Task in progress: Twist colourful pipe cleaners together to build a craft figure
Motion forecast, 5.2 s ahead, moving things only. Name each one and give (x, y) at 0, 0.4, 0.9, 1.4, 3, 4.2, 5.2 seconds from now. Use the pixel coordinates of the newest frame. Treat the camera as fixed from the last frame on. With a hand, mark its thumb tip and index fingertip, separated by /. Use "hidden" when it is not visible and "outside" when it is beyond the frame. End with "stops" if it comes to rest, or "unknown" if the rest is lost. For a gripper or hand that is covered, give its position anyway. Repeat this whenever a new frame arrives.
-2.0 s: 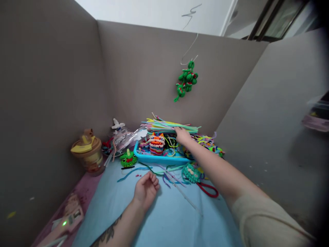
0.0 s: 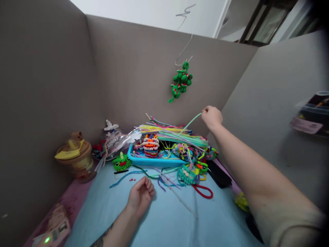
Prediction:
mint green pipe cleaner: (190, 123) (209, 103) (154, 178) (149, 180) (185, 206) (151, 184) (159, 187)
mint green pipe cleaner: hidden hidden hidden hidden (177, 174) (154, 186) (161, 190)
pink hot glue gun: (53, 235) (53, 235) (53, 235) (53, 235) (53, 235) (53, 235) outside
left hand: (147, 177)/(145, 184) (149, 178)/(148, 184) (155, 190)/(155, 175) (149, 178)/(151, 179) (189, 198)/(186, 187) (157, 174)/(157, 183) outside
right hand: (201, 113)/(200, 114) (222, 105)/(218, 105) (165, 175)/(161, 180) (180, 141)/(177, 137) (194, 179)/(188, 183) (171, 210)/(167, 210) (173, 207)/(171, 208)

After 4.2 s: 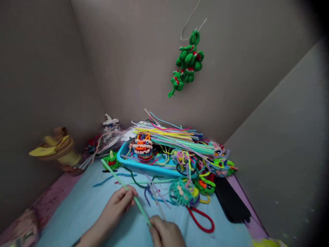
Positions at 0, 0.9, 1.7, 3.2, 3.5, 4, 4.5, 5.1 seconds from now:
mint green pipe cleaner: (133, 195) (139, 202) (138, 207) (137, 227) (138, 228) (139, 227) (141, 226) (140, 207)
mint green pipe cleaner: (135, 198) (141, 205) (140, 210) (139, 228) (139, 230) (140, 228) (142, 227) (142, 213)
pink hot glue gun: (25, 232) outside (42, 235) (45, 237) (41, 237) (43, 235) stops
left hand: (135, 189)/(137, 197) outside outside/(37, 237) outside unknown
right hand: (151, 230)/(148, 228) (150, 231)/(150, 231) (150, 237)/(154, 236) (151, 244)/(155, 241) (151, 246)/(155, 241) outside/(157, 240) outside/(158, 239) (149, 240)/(153, 240)

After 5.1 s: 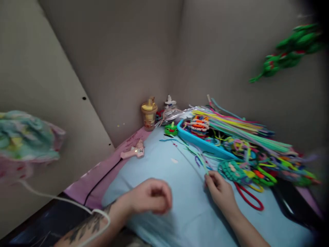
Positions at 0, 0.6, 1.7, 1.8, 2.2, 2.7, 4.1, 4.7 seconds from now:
mint green pipe cleaner: (198, 158) (192, 159) (186, 157) (185, 158) (183, 153) (185, 154) (175, 138) (176, 133)
mint green pipe cleaner: (199, 161) (194, 160) (187, 158) (187, 159) (184, 153) (186, 156) (202, 178) (209, 159)
left hand: (174, 207)/(171, 211) (208, 167)/(211, 168) (201, 169)/(206, 172) (201, 169)/(206, 172) (197, 159)/(201, 160) (199, 166)/(205, 169) (176, 130)/(175, 132) (180, 133)/(182, 132)
right hand: (205, 176)/(206, 179) (226, 165)/(223, 165) (245, 131)/(240, 126) (248, 129)/(242, 125) (245, 125)/(241, 123) (212, 156)/(209, 157) (194, 167)/(194, 168) (201, 152)/(202, 154)

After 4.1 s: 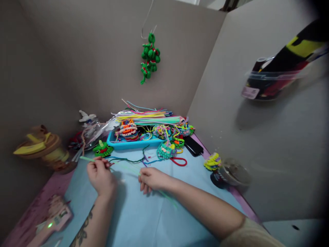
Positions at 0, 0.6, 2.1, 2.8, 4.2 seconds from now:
mint green pipe cleaner: (105, 167) (100, 163) (124, 156) (124, 166) (131, 161)
mint green pipe cleaner: (149, 184) (148, 161) (159, 150) (163, 153) (162, 153)
left hand: (101, 158)/(102, 160) (105, 160)/(107, 157) (138, 145)/(142, 149) (145, 151)/(145, 150) (144, 151)/(145, 152)
right hand: (140, 179)/(139, 182) (139, 160)/(141, 161) (149, 146)/(146, 147) (149, 149)/(148, 150) (148, 151)/(148, 150)

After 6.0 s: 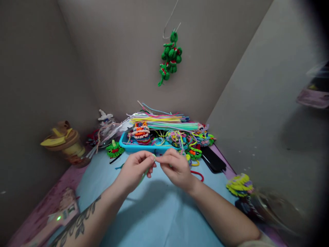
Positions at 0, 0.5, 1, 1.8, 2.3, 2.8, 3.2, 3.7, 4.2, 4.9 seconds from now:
mint green pipe cleaner: (143, 175) (140, 171) (128, 179) (123, 169) (125, 166) (125, 168) (128, 167) (127, 163) (141, 149) (118, 148)
mint green pipe cleaner: (174, 167) (175, 167) (176, 168) (182, 168) (192, 162) (189, 158) (192, 162) (197, 160) (183, 158) (177, 145)
left hand: (156, 158)/(155, 164) (158, 159)/(155, 165) (154, 160)/(154, 165) (154, 164)/(153, 167) (155, 166)/(156, 169) (156, 164)/(154, 169) (153, 164)/(155, 170) (155, 165)/(157, 170) (161, 160)/(162, 157) (151, 152)/(148, 153)
right hand: (162, 162)/(154, 161) (162, 161)/(153, 160) (161, 163)/(151, 159) (158, 162)/(156, 166) (163, 166)/(159, 169) (163, 164)/(158, 167) (163, 163)/(161, 169) (164, 162)/(163, 168) (164, 154)/(162, 156) (165, 143)/(160, 145)

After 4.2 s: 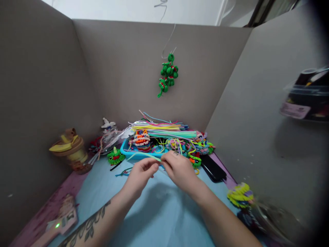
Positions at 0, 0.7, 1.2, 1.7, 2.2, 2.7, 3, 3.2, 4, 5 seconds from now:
mint green pipe cleaner: (141, 155) (120, 154) (117, 145) (116, 144) (134, 174) (131, 180) (131, 175) (136, 171) (131, 208) (126, 198)
mint green pipe cleaner: (181, 165) (175, 152) (187, 143) (188, 151) (177, 173) (171, 179) (169, 174) (171, 169) (167, 191) (163, 187)
left hand: (160, 165)/(161, 163) (150, 158)/(148, 159) (126, 144)/(128, 144) (114, 140)/(118, 138) (149, 164)/(153, 162) (149, 166)/(153, 166) (147, 159)/(150, 156) (137, 148)/(139, 144) (156, 171)/(162, 159) (155, 167)/(158, 167)
right hand: (163, 160)/(161, 162) (163, 149)/(160, 152) (188, 138)/(184, 141) (194, 134)/(193, 133) (168, 157)/(168, 157) (164, 163)/(158, 160) (164, 162)/(165, 165) (166, 158)/(169, 162) (158, 169)/(159, 171) (161, 159)/(160, 160)

